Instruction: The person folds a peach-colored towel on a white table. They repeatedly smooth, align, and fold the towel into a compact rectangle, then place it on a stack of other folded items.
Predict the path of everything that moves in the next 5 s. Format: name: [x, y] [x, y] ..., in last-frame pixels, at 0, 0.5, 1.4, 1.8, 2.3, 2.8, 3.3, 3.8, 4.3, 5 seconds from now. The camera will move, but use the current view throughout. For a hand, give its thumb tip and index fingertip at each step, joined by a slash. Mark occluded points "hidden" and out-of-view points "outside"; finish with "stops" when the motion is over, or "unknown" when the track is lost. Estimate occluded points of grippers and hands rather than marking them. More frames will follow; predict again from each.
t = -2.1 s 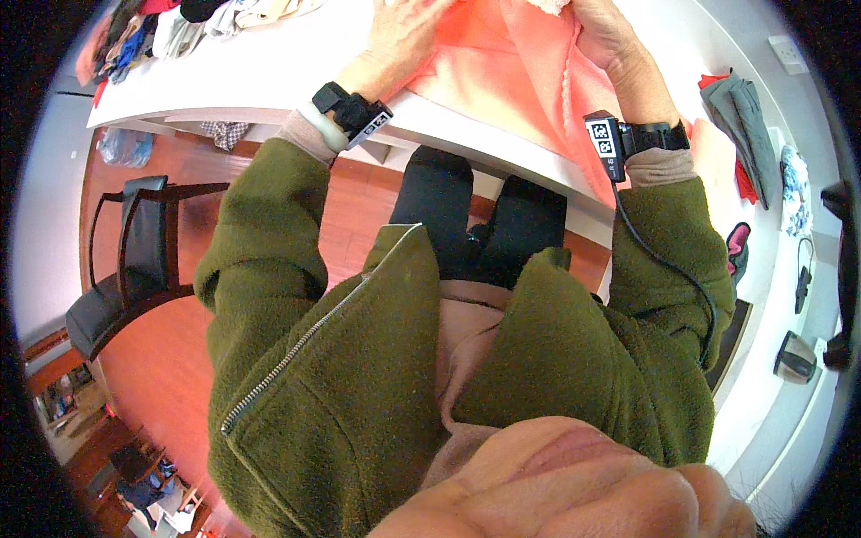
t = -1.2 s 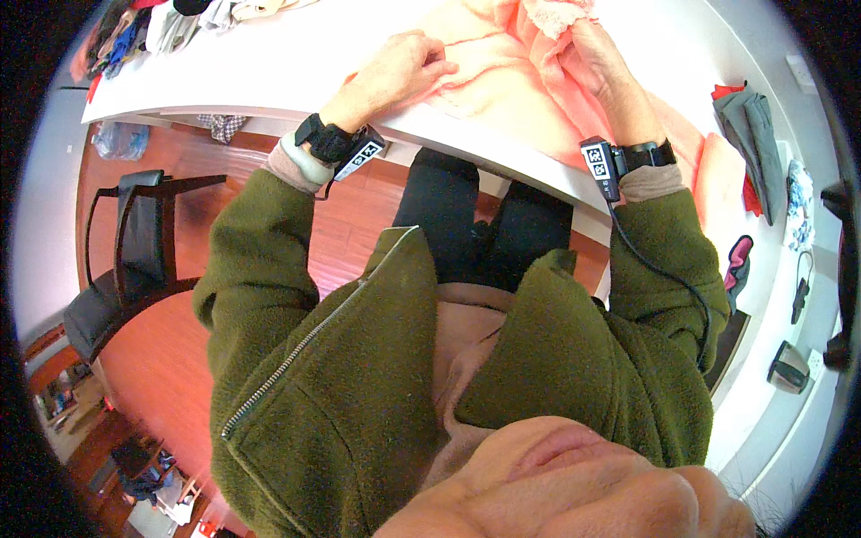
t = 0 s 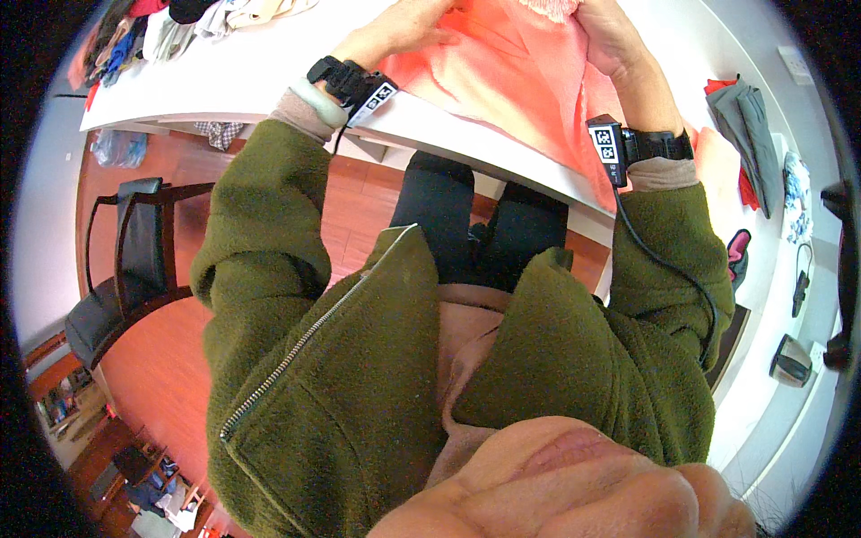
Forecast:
peach towel: [527, 74] [548, 77] [531, 95] [538, 95] [550, 106] [548, 108] [555, 101] [549, 84] [549, 87] [543, 106]
left hand: [467, 40]/outside outside [417, 5]/[390, 12] outside [388, 97]/[336, 29] [360, 63]/[342, 29] [341, 13]/[358, 2] outside [378, 14]/[375, 4] [439, 113]/[435, 97]
right hand: outside [435, 80]/[413, 48] [383, 137]/[373, 130] [458, 151]/[457, 120] [624, 175]/[637, 159] [610, 183]/[624, 160] [650, 171]/[647, 149] [666, 150]/[670, 129] [610, 157]/[612, 140] [621, 171]/[615, 149]

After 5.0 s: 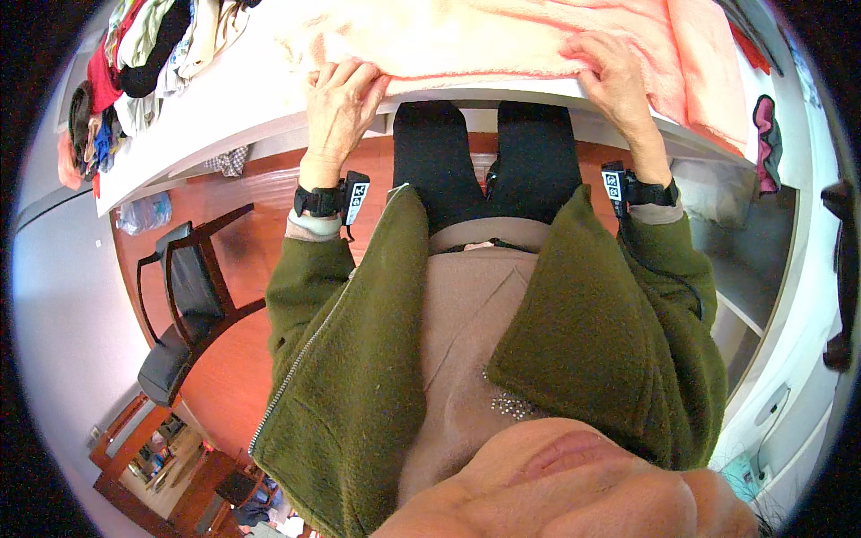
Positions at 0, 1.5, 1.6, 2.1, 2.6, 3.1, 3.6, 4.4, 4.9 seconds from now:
peach towel: [478, 35] [482, 34] [480, 36] [483, 23] [473, 36] [466, 35] [484, 40] [507, 28] [449, 24]
left hand: [387, 80]/[378, 68] [463, 70]/[460, 61] [463, 71]/[458, 63] [480, 55]/[473, 49] [453, 77]/[434, 47] [383, 86]/[376, 72] [448, 81]/[442, 69] [371, 63]/[358, 60] [360, 54]/[355, 39]
right hand: [586, 67]/[570, 49] [498, 46]/[508, 24] [497, 46]/[507, 20] [504, 42]/[500, 30] [489, 49]/[501, 19] [476, 38]/[472, 8] [480, 23]/[482, 11] [417, 32]/outside outside

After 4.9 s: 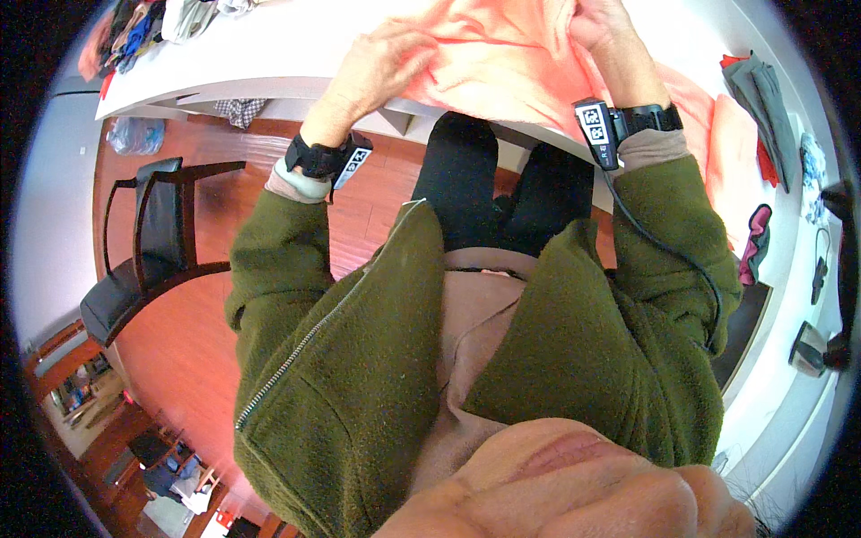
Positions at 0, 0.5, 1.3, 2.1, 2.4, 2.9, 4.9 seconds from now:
peach towel: [531, 61] [531, 53] [525, 51] [521, 42] [523, 47] [520, 65] [546, 66]
left hand: [434, 52]/[433, 36] [453, 36]/outside outside outside [413, 28]/[399, 25] [396, 74]/[406, 50] outside
right hand: outside outside outside outside outside [497, 3]/[482, 8] [585, 103]/[585, 81]

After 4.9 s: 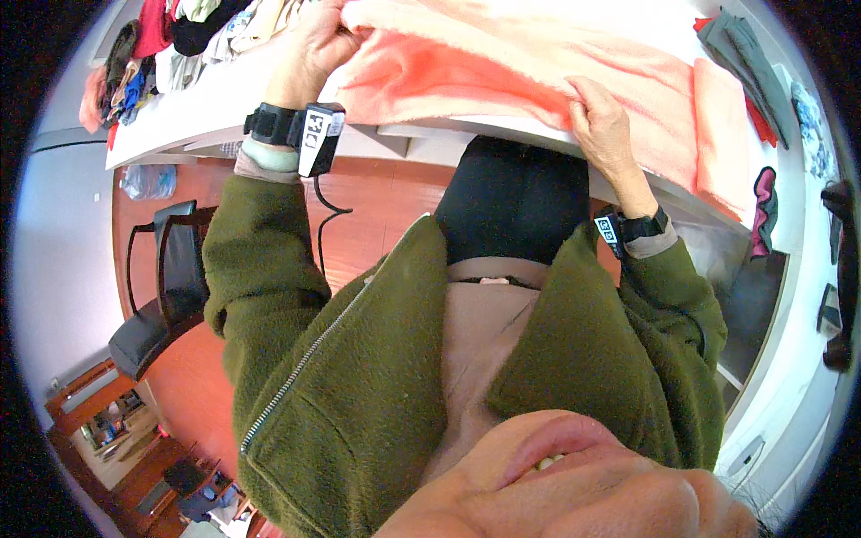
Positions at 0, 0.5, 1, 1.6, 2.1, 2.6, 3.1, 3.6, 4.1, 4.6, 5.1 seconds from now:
peach towel: [522, 65] [520, 60] [522, 71] [546, 76] [554, 83] [554, 88] [553, 88] [554, 93] [542, 77] [511, 74] [498, 73]
left hand: [381, 16]/outside outside [350, 65]/[346, 64] [435, 95]/[436, 52] [414, 106]/[411, 56] [584, 83]/[603, 51] [589, 102]/[602, 42] [594, 102]/[589, 37] [489, 42]/[494, 3] [506, 36]/outside [420, 21]/outside
right hand: [571, 96]/[568, 74] [598, 87]/[593, 67] [576, 122]/[571, 105] [635, 120]/[656, 93] [622, 127]/[647, 99] [611, 68]/[623, 46] [614, 67]/[631, 44] [595, 52]/[604, 29] [592, 51]/[601, 28] [503, 29]/[509, 2] [510, 35]/[516, 4]

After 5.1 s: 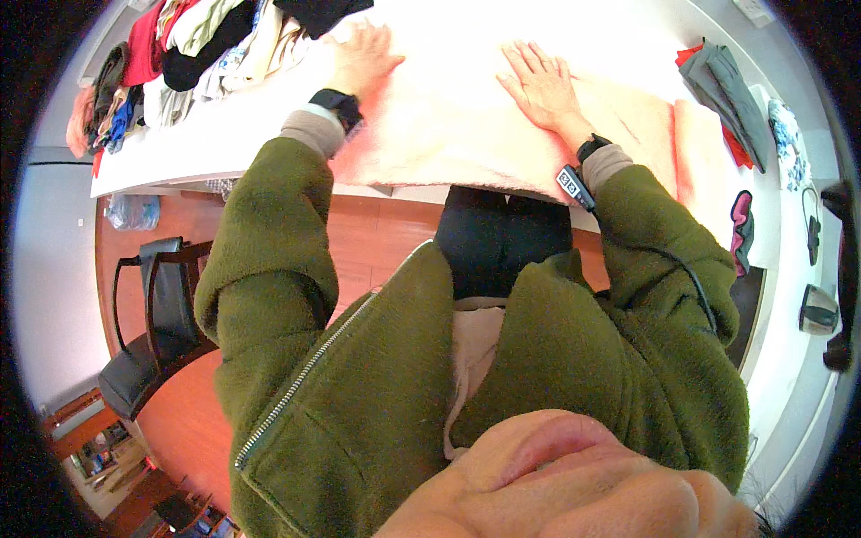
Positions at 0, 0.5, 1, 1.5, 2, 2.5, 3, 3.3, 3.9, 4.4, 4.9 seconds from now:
peach towel: [487, 118] [481, 116] [483, 118] [484, 103] [503, 116] [502, 115] [500, 114] [499, 112] [502, 105] [511, 108] [513, 111]
left hand: [410, 65]/[400, 28] [439, 105]/[429, 57] [394, 104]/[387, 59] [376, 98]/[371, 59] [396, 173]/[412, 138] [408, 167]/[408, 138] [396, 140]/[397, 127] [393, 138]/[398, 126] [364, 97]/[367, 81] [445, 164]/[442, 154] [394, 144]/[387, 135]
right hand: [500, 80]/[506, 47] [507, 81]/[511, 47] [504, 80]/[509, 47] [513, 93]/[524, 55] [522, 191]/[525, 149] [526, 181]/[527, 148] [535, 163]/[531, 142] [554, 145]/[551, 135] [447, 138]/[448, 118] [450, 127]/[456, 114] [450, 134]/[459, 112]

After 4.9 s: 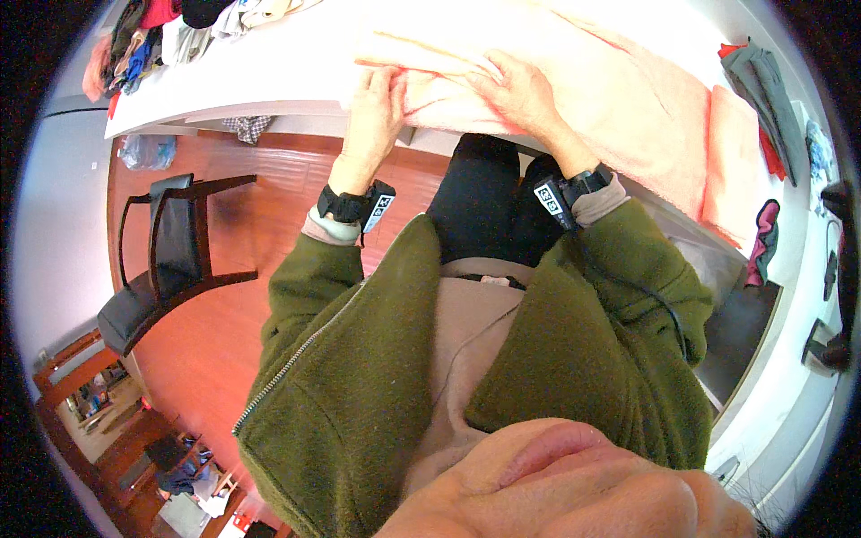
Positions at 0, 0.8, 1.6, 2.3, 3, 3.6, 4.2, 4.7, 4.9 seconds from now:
peach towel: [538, 65] [524, 60] [524, 59] [528, 60] [525, 62] [562, 83] [583, 96] stops
left hand: [407, 84]/[402, 75] [384, 75]/[380, 57] [377, 57]/[361, 55] [387, 64]/[411, 54] [422, 87]/[428, 53] [447, 90]/[441, 42] [571, 71]/[595, 51] [580, 80]/[583, 28] [599, 87]/[604, 37]
right hand: [468, 80]/[481, 60] [474, 76]/[483, 65] [471, 84]/[470, 71] [473, 99]/[467, 80] [493, 106]/[497, 73] [587, 140]/[605, 106] [653, 97]/[657, 72] [641, 84]/[660, 63] [641, 83]/[662, 63]

